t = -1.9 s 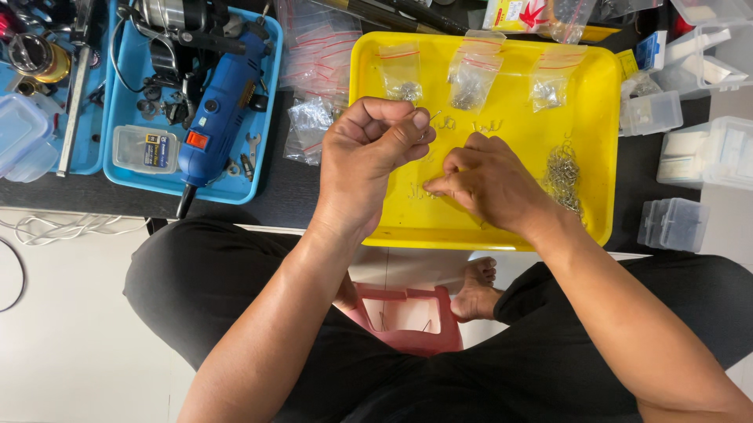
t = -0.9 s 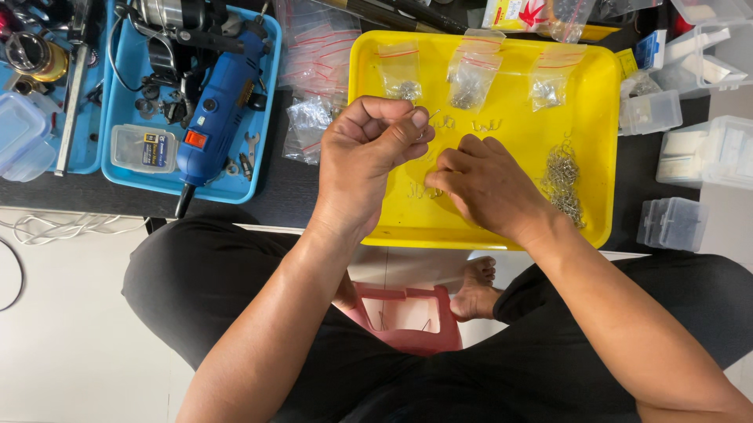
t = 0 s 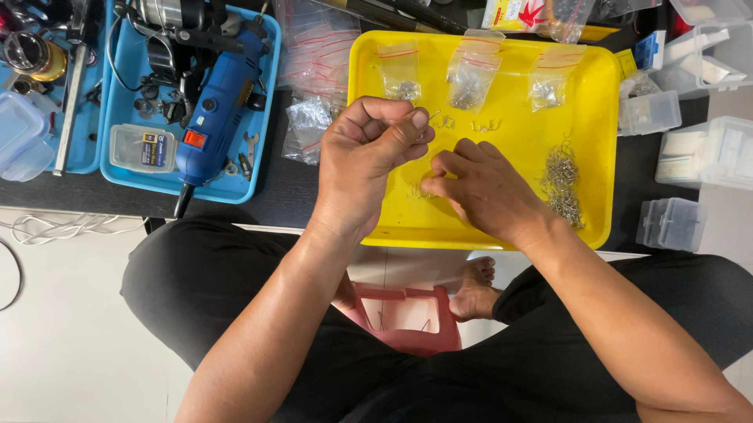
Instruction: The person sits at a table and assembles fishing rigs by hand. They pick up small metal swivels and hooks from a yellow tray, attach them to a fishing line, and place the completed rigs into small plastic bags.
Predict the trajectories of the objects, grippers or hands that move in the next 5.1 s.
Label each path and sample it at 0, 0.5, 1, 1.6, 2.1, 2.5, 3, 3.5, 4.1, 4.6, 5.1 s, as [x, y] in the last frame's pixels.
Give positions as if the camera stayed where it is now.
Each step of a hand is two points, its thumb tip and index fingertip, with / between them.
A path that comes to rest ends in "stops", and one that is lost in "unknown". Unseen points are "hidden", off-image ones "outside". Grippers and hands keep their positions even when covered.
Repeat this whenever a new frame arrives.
small metal fishing hook: [422, 133] [434, 146] [438, 147] [440, 145] [441, 146] [441, 147] [459, 167] [459, 169] [446, 148] [459, 162] [470, 172]
left hand: [423, 120]/[409, 114] [431, 130]/[418, 125] [436, 135]/[423, 131] [436, 131]/[423, 130] [439, 132]/[426, 131] [439, 133]/[426, 131] [458, 156]/[444, 148] [459, 153]/[445, 151] [443, 134]/[428, 133] [455, 148]/[442, 144] [461, 162]/[452, 158]
right hand: [441, 186]/[439, 194] [479, 153]/[469, 152] [495, 183]/[493, 180] [479, 190]/[480, 177] [474, 194]/[470, 178] [476, 191]/[474, 177] [488, 176]/[482, 165] [499, 171]/[491, 165] [492, 173]/[487, 168] [493, 168]/[487, 160] [474, 185]/[475, 176]

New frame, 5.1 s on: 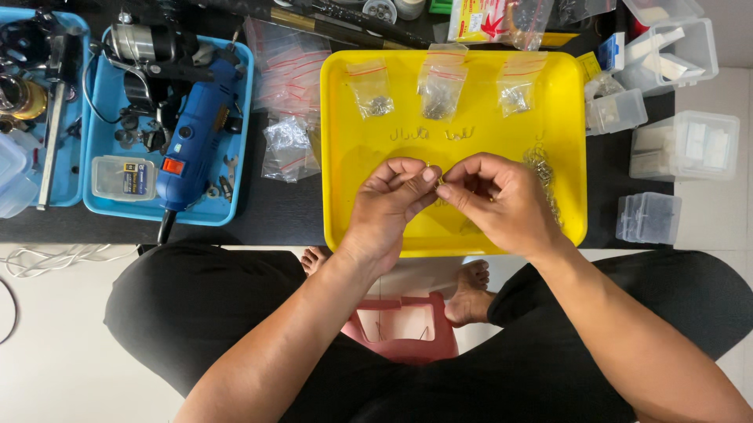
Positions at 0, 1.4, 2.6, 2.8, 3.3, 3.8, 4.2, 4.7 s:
small metal fishing hook: [439, 181] [455, 171] [438, 157] [423, 146] [425, 154] [458, 191] [461, 192] [472, 189]
left hand: [430, 172]/[422, 169] [456, 175]/[445, 149] [441, 166]/[428, 148] [426, 155]/[412, 138] [427, 162]/[420, 147] [450, 190]/[446, 168] [460, 206]/[453, 177] [371, 129]/[369, 104]
right hand: [442, 193]/[443, 185] [470, 195]/[463, 196] [458, 194]/[456, 196] [470, 193]/[472, 199] [482, 187]/[479, 191] [475, 204]/[471, 205] [468, 191]/[464, 191] [480, 176]/[474, 177]

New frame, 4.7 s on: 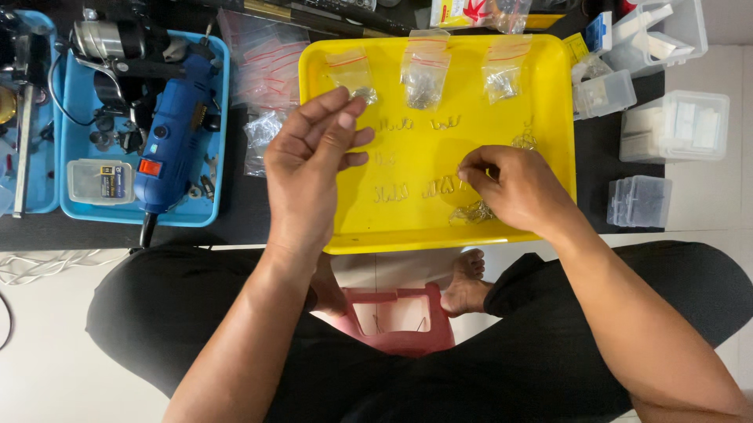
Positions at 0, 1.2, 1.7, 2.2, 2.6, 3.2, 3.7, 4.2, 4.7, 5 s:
small metal fishing hook: hidden hidden hidden hidden hidden hidden [505, 166] [521, 167] [464, 181] [446, 175]
left hand: [350, 122]/[348, 96] [314, 103]/[312, 84] [307, 102]/[305, 82] [289, 96]/[285, 73] [300, 96]/[296, 77] [315, 104]/[310, 85] [373, 139]/[373, 124] [410, 173]/[410, 156] [456, 197]/[457, 173] [443, 185]/[437, 170]
right hand: [467, 165]/[462, 166] [475, 192]/[467, 181] [475, 189]/[472, 185] [503, 197]/[505, 199] [515, 211]/[512, 210] [504, 170]/[513, 128] [518, 166]/[511, 161] [531, 171]/[523, 168] [474, 177]/[465, 171] [458, 173]/[449, 163]

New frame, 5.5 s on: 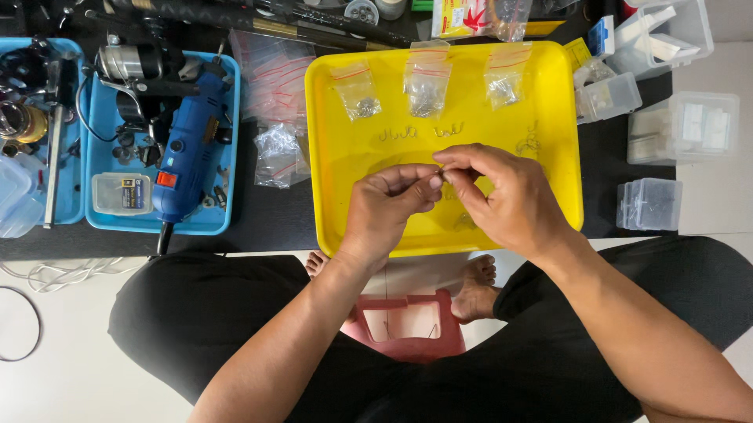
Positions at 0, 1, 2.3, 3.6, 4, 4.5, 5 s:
left hand: [439, 181]/[435, 172] [354, 124]/[356, 120] [369, 142]/[373, 135] [336, 121]/[329, 102] [326, 119]/[320, 101] [344, 127]/[339, 108] [427, 179]/[421, 152]
right hand: [450, 175]/[435, 162] [452, 168]/[444, 157] [509, 188]/[501, 178] [465, 130]/[463, 133] [493, 115]/[490, 119] [489, 123]/[481, 128] [442, 173]/[431, 165]

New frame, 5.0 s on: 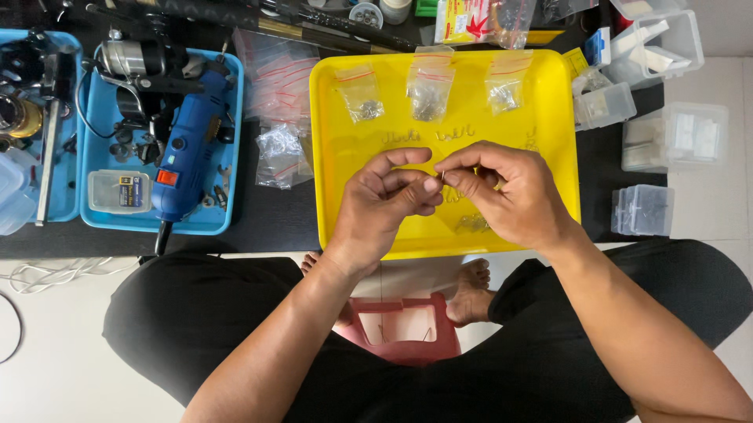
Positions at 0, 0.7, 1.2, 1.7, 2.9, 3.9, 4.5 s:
left hand: [433, 182]/[425, 155] [415, 167]/[402, 145] [364, 137]/[357, 122] [371, 142]/[364, 127] [391, 152]/[386, 140] [435, 188]/[431, 177] [439, 196]/[438, 182]
right hand: [448, 176]/[437, 168] [494, 130]/[483, 129] [493, 123]/[485, 121] [491, 118]/[484, 120] [486, 143]/[483, 139] [557, 130]/[562, 111] [453, 206]/[447, 182]

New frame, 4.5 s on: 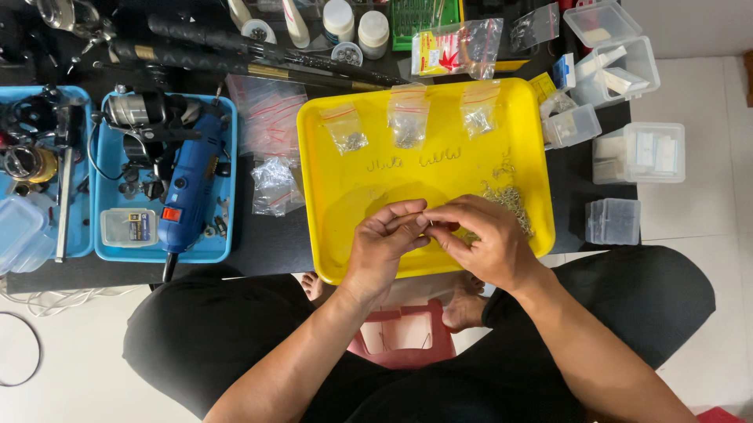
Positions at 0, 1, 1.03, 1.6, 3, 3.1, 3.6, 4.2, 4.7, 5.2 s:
small clear zip bag: hidden [287, 187] [287, 187] [281, 181] [397, 250] [405, 247] [442, 264] [448, 263] [409, 221] [408, 219]
left hand: [421, 219]/[421, 205] [270, 183]/[271, 165] [265, 182]/[267, 165] [264, 190]/[263, 172] [414, 282]/[411, 272] [417, 284]/[412, 275] [432, 292]/[452, 242] [453, 287]/[447, 252] [423, 237]/[414, 203] [421, 232]/[411, 199]
right hand: [431, 231]/[423, 211] [521, 168]/[513, 165] [518, 169]/[512, 166] [530, 168]/[514, 159] [413, 278]/[410, 270] [418, 278]/[416, 272] [442, 278]/[458, 244] [462, 266]/[473, 255] [468, 150]/[463, 145] [470, 161]/[469, 154]

